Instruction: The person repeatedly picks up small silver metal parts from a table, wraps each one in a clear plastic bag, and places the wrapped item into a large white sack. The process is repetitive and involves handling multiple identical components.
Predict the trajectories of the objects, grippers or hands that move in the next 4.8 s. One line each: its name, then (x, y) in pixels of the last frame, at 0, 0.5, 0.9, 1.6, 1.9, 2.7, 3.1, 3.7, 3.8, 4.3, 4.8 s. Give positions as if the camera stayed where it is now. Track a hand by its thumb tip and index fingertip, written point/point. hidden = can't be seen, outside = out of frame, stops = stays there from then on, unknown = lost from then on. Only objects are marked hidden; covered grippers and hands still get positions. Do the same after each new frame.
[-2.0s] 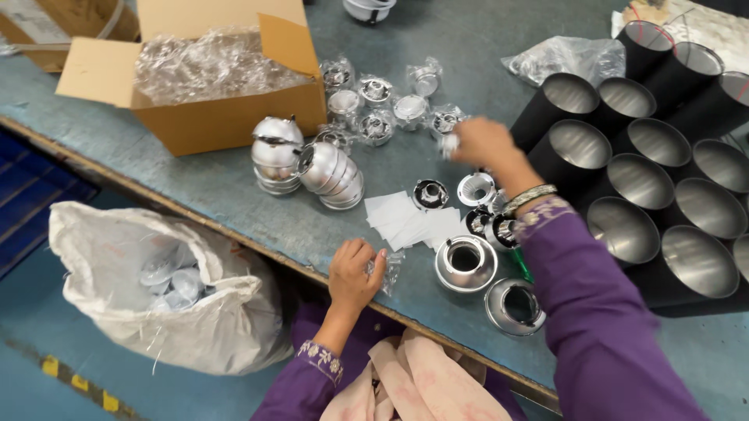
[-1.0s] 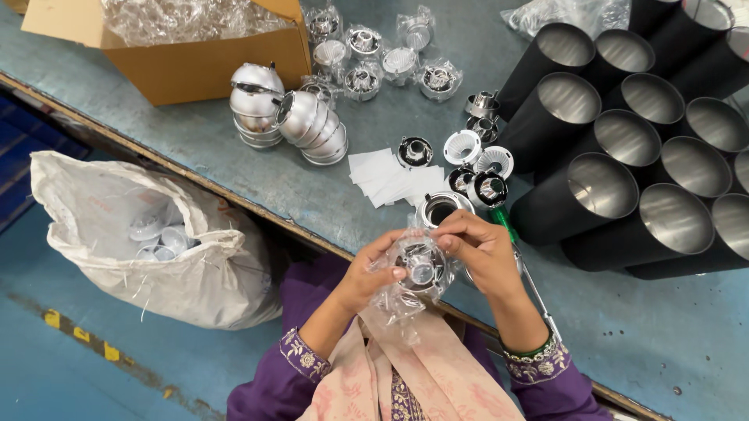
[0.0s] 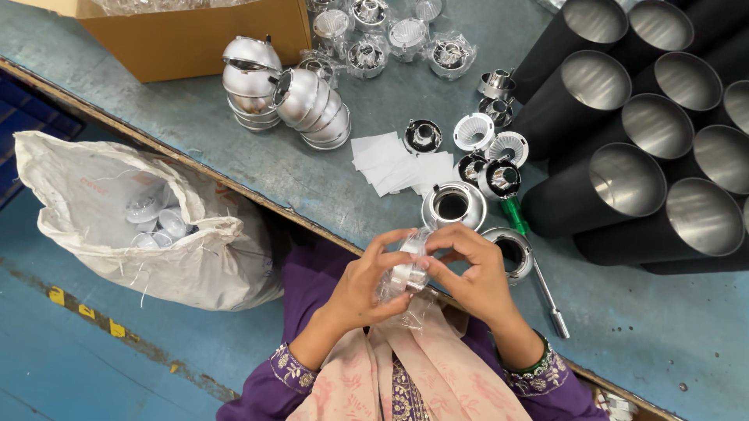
small chrome reflector cup: (406, 269) (407, 279) (407, 287) (412, 292) (425, 285) (420, 297) (404, 280) (390, 268) (388, 267) (397, 274) (407, 288)
crumpled clear plastic wrappers: (407, 313) (411, 326) (412, 336) (426, 343) (435, 346) hidden hidden hidden hidden hidden (373, 315)
left hand: (408, 296)/(411, 255) (410, 308)/(409, 261) (429, 319)/(407, 248) (426, 320)/(411, 265) (441, 327)/(406, 249) (430, 312)/(402, 264) (406, 301)/(393, 246) (388, 287)/(385, 236) (391, 288)/(386, 236) (399, 299)/(394, 238) (382, 265)/(384, 264)
right hand: (425, 262)/(426, 249) (439, 260)/(440, 258) (421, 276)/(422, 271) (454, 272)/(451, 280) (465, 256)/(460, 267) (450, 243)/(433, 254) (440, 279)/(432, 272) (419, 302)/(425, 235) (420, 289)/(416, 249) (423, 289)/(417, 266) (436, 288)/(425, 266)

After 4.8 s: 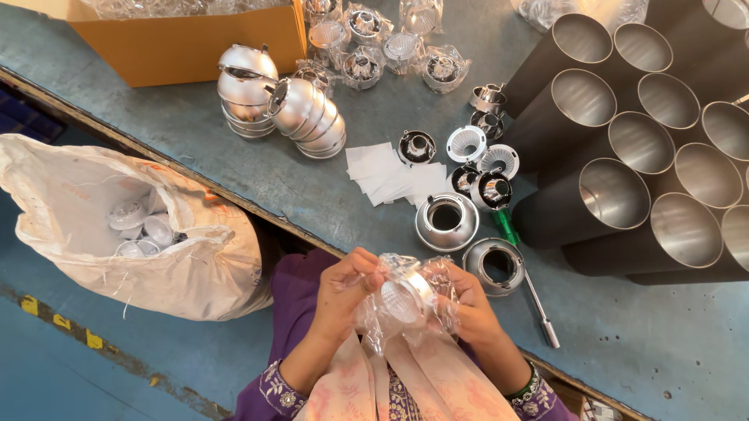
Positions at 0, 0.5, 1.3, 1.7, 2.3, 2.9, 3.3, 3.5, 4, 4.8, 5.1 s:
small chrome reflector cup: (406, 297) (508, 269) (409, 182) stops
small chrome reflector cup: (442, 69) (442, 69) (442, 69) (442, 69) (442, 69) (444, 82) (460, 53) (463, 64) (377, 284) (387, 308) (381, 307)
crumpled clear plastic wrappers: (372, 324) (304, 253) (382, 211) (371, 197) (370, 214) (376, 218) (370, 207) (367, 208) (353, 347) (372, 360) (374, 358)
silver dome housing: (446, 220) (446, 220) (427, 222) (433, 225) stops
left hand: (382, 274)/(383, 273) (290, 239)/(283, 242) (378, 177)/(380, 167) (348, 172)/(356, 173) (345, 193)/(354, 191) (368, 198)/(369, 195) (370, 192)/(355, 195) (357, 195)/(347, 192) (370, 317)/(363, 249) (393, 339)/(397, 282) (387, 336)/(387, 280)
right hand: (434, 298)/(423, 276) (513, 289)/(504, 250) (415, 194)/(413, 173) (415, 265)/(411, 202) (430, 202)/(434, 152) (442, 106)/(448, 61) (448, 77)/(473, 28) (464, 96)/(482, 45) (385, 319)/(401, 273) (415, 310)/(417, 306) (413, 312)/(415, 295)

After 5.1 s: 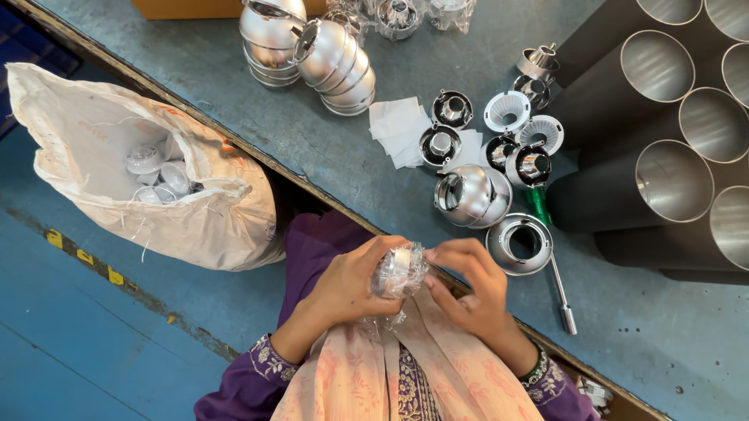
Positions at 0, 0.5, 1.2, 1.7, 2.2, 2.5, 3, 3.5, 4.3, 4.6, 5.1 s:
small chrome reflector cup: (398, 271) (398, 273) (374, 256) (380, 253) (390, 253) (390, 255) (380, 270) (523, 112) (472, 63) stops
crumpled clear plastic wrappers: (386, 320) hidden hidden hidden hidden hidden (338, 305) (305, 164) (351, 122) (345, 112) (339, 123)
left hand: (401, 300)/(404, 243) (404, 298)/(397, 239) (380, 281)/(362, 225) (388, 280)/(377, 222) (394, 283)/(386, 223) (392, 284)/(388, 220) (356, 266)/(360, 250) (292, 169)/(282, 166) (364, 140)/(350, 141) (360, 134)/(345, 135) (364, 137)/(338, 133)
right hand: (430, 278)/(435, 261) (447, 256)/(436, 261) (482, 284)/(471, 281) (407, 266)/(409, 249) (402, 288)/(402, 235) (407, 275)/(408, 256) (421, 272)/(416, 265) (526, 154)/(525, 149) (466, 5)/outside outside outside

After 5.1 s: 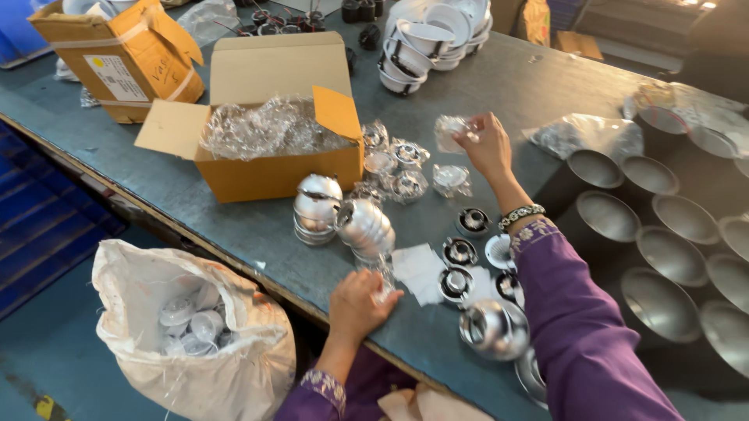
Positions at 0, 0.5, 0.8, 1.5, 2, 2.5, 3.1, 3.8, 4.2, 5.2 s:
small chrome reflector cup: (453, 133) (462, 392) (451, 396) outside outside outside outside (443, 412) (440, 413) outside
crumpled clear plastic wrappers: (379, 281) (361, 289) (378, 379) hidden hidden hidden hidden hidden hidden outside
left hand: (400, 292)/(379, 289) (369, 291)/(354, 287) (367, 381)/(368, 384) outside/(438, 392) outside/(449, 395) outside/(442, 400) outside/(441, 403) outside/(441, 382) outside/(432, 378) outside/(434, 393)
right hand: (453, 139)/(470, 125) (485, 399)/(484, 364) outside/(476, 403) outside/(456, 413) outside outside outside outside/(472, 417) outside/(453, 387) outside/(469, 416)

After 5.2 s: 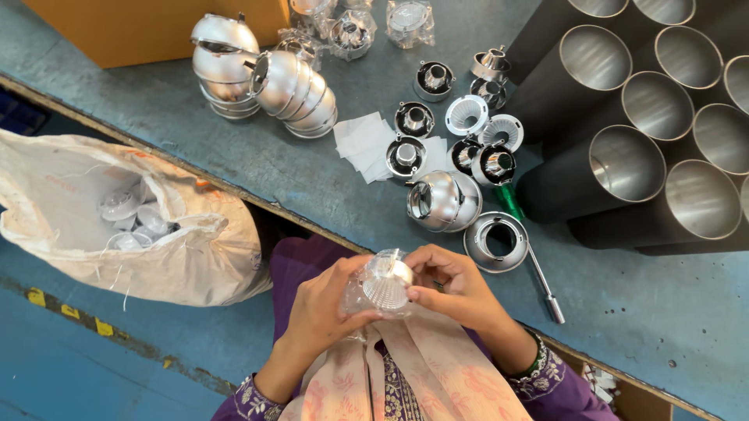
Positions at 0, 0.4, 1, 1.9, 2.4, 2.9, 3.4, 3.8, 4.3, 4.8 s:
small chrome reflector cup: (386, 284) (409, 228) (409, 192) (454, 32) (452, 41) (450, 55) stops
small chrome reflector cup: (408, 22) (408, 22) (408, 22) (408, 22) (401, 5) (360, 89) (376, 239) (368, 268) (368, 277) (370, 280)
crumpled clear plastic wrappers: (355, 306) (363, 263) (358, 236) (337, 178) (340, 172) (319, 173) (356, 286) (361, 327) (357, 329) (353, 330)
left hand: (383, 312)/(368, 258) (357, 235)/(363, 211) (342, 213)/(346, 205) (357, 185)/(336, 180) (351, 174)/(333, 181) (317, 166)/(309, 160) (353, 261)/(352, 256) (393, 312)/(374, 231) (385, 303)/(377, 237) (379, 305)/(379, 247)
right hand: (409, 294)/(406, 274) (443, 235)/(432, 219) (435, 152)/(406, 163) (446, 38)/(457, 28) (407, 30)/(415, 2) (421, 87)/(410, 67) (411, 225)/(393, 205) (396, 251)/(383, 234) (400, 279)/(393, 262) (387, 299)/(385, 277)

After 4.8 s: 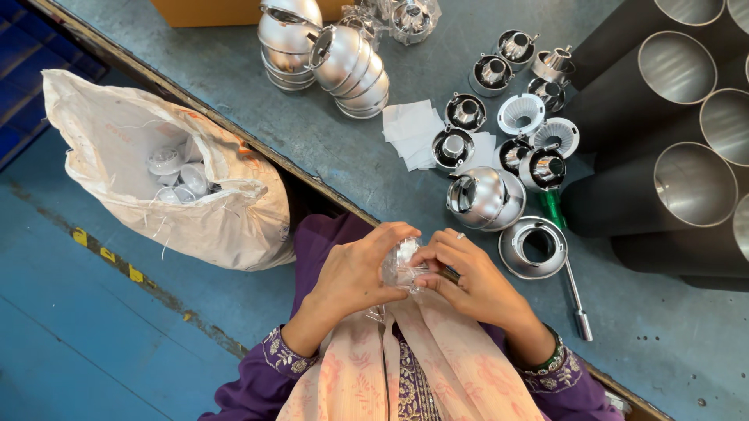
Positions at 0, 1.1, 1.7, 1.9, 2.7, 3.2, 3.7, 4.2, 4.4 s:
small chrome reflector cup: (404, 264) (407, 267) (405, 252) (409, 253) (394, 252) (396, 250) (396, 247) (400, 262) (420, 251)
crumpled clear plastic wrappers: (377, 312) hidden (379, 302) (389, 307) hidden hidden hidden (367, 301) (371, 288)
left hand: (405, 292)/(413, 234) (403, 291)/(412, 236) (408, 279)/(405, 223) (417, 282)/(409, 222) (412, 271)/(394, 216) (408, 269)/(395, 213) (406, 266)/(393, 211) (396, 289)/(394, 231) (378, 262)/(384, 241)
right hand: (415, 286)/(416, 265) (422, 281)/(423, 270) (424, 260)/(422, 256) (436, 259)/(438, 256) (464, 239)/(472, 236) (426, 255)/(419, 238) (404, 287)/(420, 230) (429, 264)/(429, 255) (450, 257)/(451, 250)

